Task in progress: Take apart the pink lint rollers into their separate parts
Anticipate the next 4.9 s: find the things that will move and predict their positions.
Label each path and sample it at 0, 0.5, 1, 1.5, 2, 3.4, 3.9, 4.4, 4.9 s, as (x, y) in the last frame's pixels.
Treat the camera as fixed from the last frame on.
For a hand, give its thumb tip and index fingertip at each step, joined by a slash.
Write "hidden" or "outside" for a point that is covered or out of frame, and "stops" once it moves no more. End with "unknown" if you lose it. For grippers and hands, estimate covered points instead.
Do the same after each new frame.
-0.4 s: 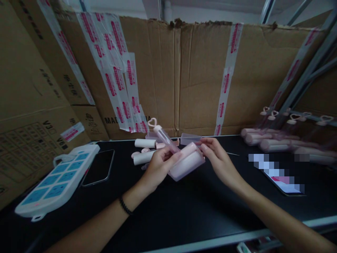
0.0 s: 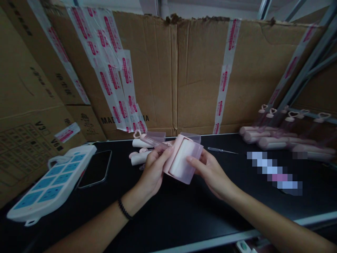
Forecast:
pink lint roller frame with handle: (173, 154) (161, 149) (164, 150) (167, 152) (187, 168) (188, 159) (190, 160) (187, 155) (176, 158)
translucent pink roller cover: (186, 160) (222, 136) (214, 138) stops
white adhesive roll: (183, 160) (169, 152) (172, 154) (177, 156) (170, 185) (175, 162) (178, 162) (177, 161) (167, 151)
round pink end cap: hidden hidden hidden hidden (197, 181) (189, 162) (191, 161) (186, 157) hidden
left hand: (172, 146)/(172, 147) (164, 140)/(163, 141) (167, 142)/(166, 144) (172, 144)/(173, 143) (163, 142)/(165, 141) (178, 165)/(179, 154) (182, 165)/(181, 156) (183, 165)/(179, 153) (181, 151)/(175, 144)
right hand: (186, 158)/(185, 149) (218, 132)/(222, 124) (217, 136)/(218, 135) (201, 133)/(195, 127) (191, 181)/(180, 168) (197, 169)/(189, 162) (196, 169)/(188, 152) (195, 162)/(187, 146) (179, 155)/(182, 129)

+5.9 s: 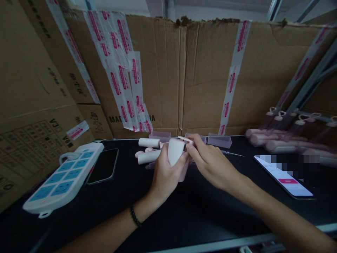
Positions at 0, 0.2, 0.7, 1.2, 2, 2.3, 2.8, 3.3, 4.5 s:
pink lint roller frame with handle: (185, 160) (189, 164) (189, 167) (201, 184) (227, 170) (232, 171) stops
white adhesive roll: (175, 151) (178, 152) (178, 153) (167, 149) (192, 163) (190, 162) (184, 162) (185, 168) (165, 140)
round pink end cap: hidden hidden hidden (179, 163) (200, 160) (202, 158) (197, 160) (199, 167) (177, 180)
left hand: (187, 151)/(181, 148) (191, 154)/(185, 149) (187, 152)/(183, 147) (168, 141)/(173, 144) (199, 173)/(198, 158) (196, 170)/(197, 154) (193, 170)/(192, 156) (191, 176)/(193, 159) (167, 136)/(162, 134)
right hand: (188, 146)/(185, 141) (188, 142)/(185, 146) (188, 142)/(190, 150) (191, 155)/(193, 164) (214, 153)/(216, 157) (210, 152)/(206, 143) (201, 167)/(189, 153) (200, 175)/(187, 158) (176, 178)/(171, 180)

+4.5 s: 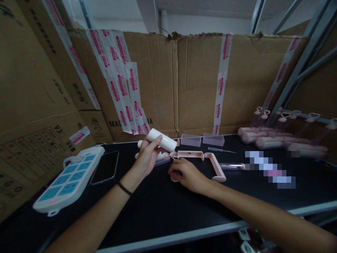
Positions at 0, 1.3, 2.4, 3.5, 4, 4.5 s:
pink lint roller frame with handle: (216, 166) (216, 166) (216, 166) (215, 164) (199, 144) (177, 157)
white adhesive roll: (162, 141) (173, 154) (169, 151) (170, 164) (162, 162) (162, 162)
round pink end cap: (175, 145) (188, 152) (191, 154) (186, 169) (186, 169) hidden
left hand: (163, 136)/(159, 135) (179, 161)/(178, 146) (176, 154)/(173, 151) (175, 166)/(174, 158) (196, 169)/(195, 143) (188, 165)/(190, 155)
right hand: (173, 175)/(169, 177) (188, 160)/(180, 149) (189, 153)/(188, 152) (225, 168)/(221, 165) (197, 161)/(196, 150) (213, 147)/(207, 140)

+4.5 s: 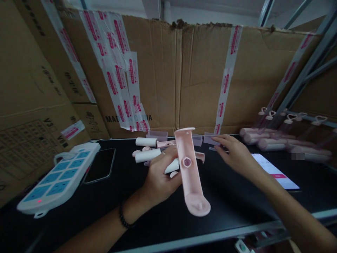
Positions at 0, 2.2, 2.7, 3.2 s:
pink lint roller frame with handle: (189, 169) (188, 178) (197, 178) (198, 179)
small clear-handled screwdriver: (215, 148) hidden hidden (245, 176)
left hand: (191, 168)/(194, 157) (198, 184)/(202, 158) (189, 184)/(202, 174) (189, 185)/(202, 178)

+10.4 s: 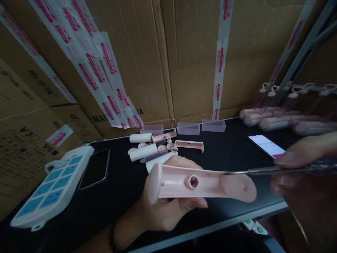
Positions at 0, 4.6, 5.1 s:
pink lint roller frame with handle: (197, 184) (199, 196) (202, 200)
left hand: (215, 210)/(208, 183) (222, 235)/(210, 188) (220, 228)/(214, 197)

